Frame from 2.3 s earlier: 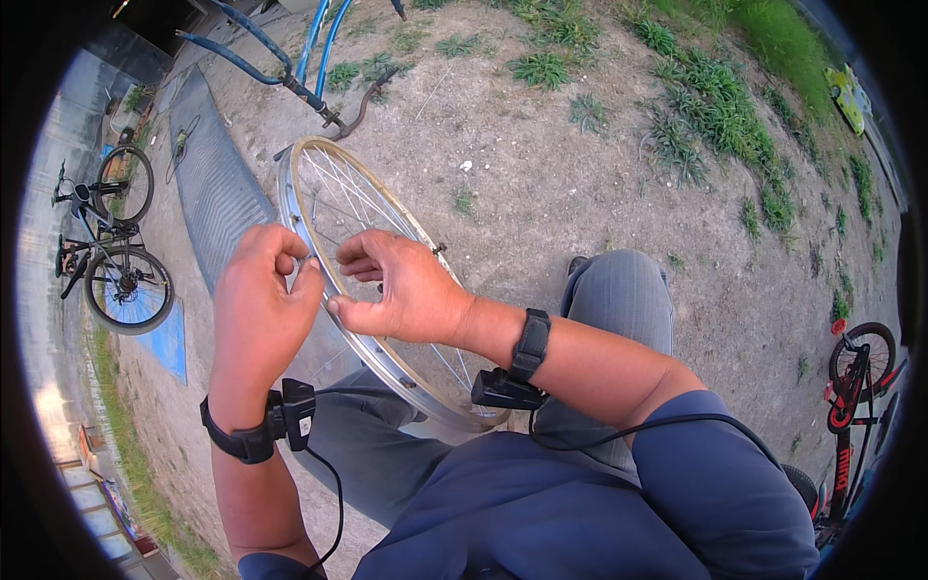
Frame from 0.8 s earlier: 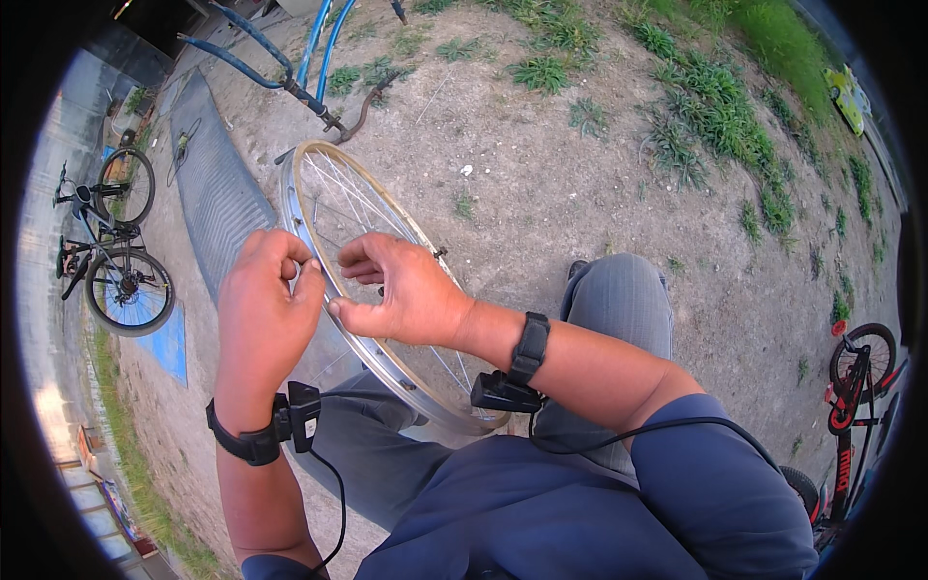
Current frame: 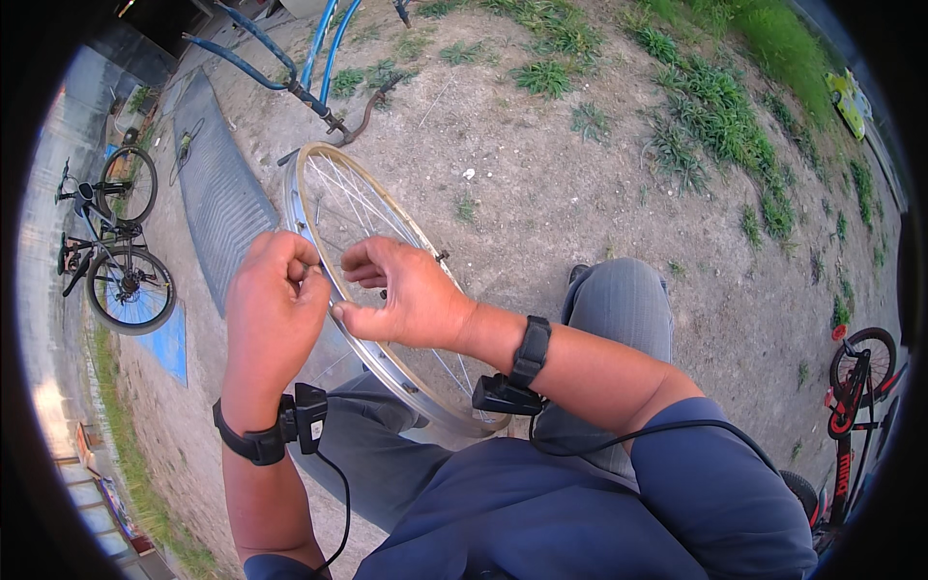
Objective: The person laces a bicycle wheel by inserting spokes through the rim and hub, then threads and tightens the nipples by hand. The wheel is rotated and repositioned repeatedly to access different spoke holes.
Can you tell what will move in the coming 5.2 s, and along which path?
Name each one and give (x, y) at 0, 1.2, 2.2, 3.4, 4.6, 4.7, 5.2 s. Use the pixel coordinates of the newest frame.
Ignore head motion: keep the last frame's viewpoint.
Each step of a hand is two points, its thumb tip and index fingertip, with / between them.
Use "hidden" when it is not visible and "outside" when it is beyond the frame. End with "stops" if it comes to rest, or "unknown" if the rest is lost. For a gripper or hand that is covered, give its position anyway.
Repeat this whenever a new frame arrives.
silver spoked bicycle wheel: (392, 290) (372, 273) (375, 271) (393, 285) (398, 292) stops
left hand: (314, 274)/(307, 266) (362, 265)/(351, 250) (373, 267)/(364, 255) (413, 247)/(407, 235) (411, 243)/(413, 224) stops
right hand: (343, 313)/(353, 262) (364, 311)/(366, 242) (379, 307)/(367, 248) (380, 236)/(391, 215) (383, 237)/(397, 210) stops

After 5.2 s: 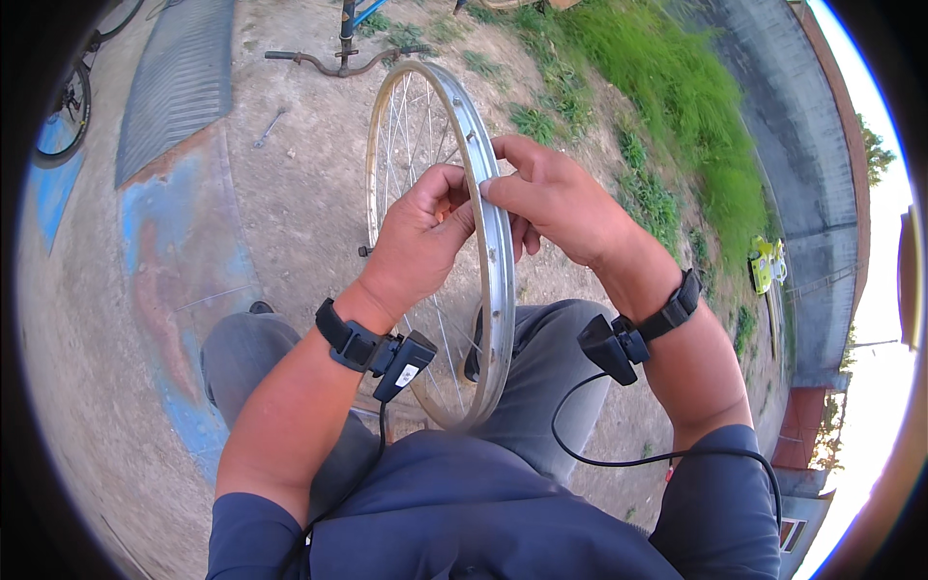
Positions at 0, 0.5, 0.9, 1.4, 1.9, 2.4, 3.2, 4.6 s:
left hand: (481, 204)/(487, 187) (478, 202)/(484, 185) (478, 202)/(483, 186) (479, 201)/(486, 186) (470, 201)/(473, 185) (466, 198)/(472, 180) (465, 197)/(473, 187) (459, 193)/(468, 182)
right hand: (488, 186)/(475, 173) (485, 187)/(474, 174) (481, 184)/(474, 176) (483, 185)/(474, 177) (482, 188)/(468, 175) (483, 187)/(466, 172) (475, 182)/(466, 180) (470, 179)/(461, 179)

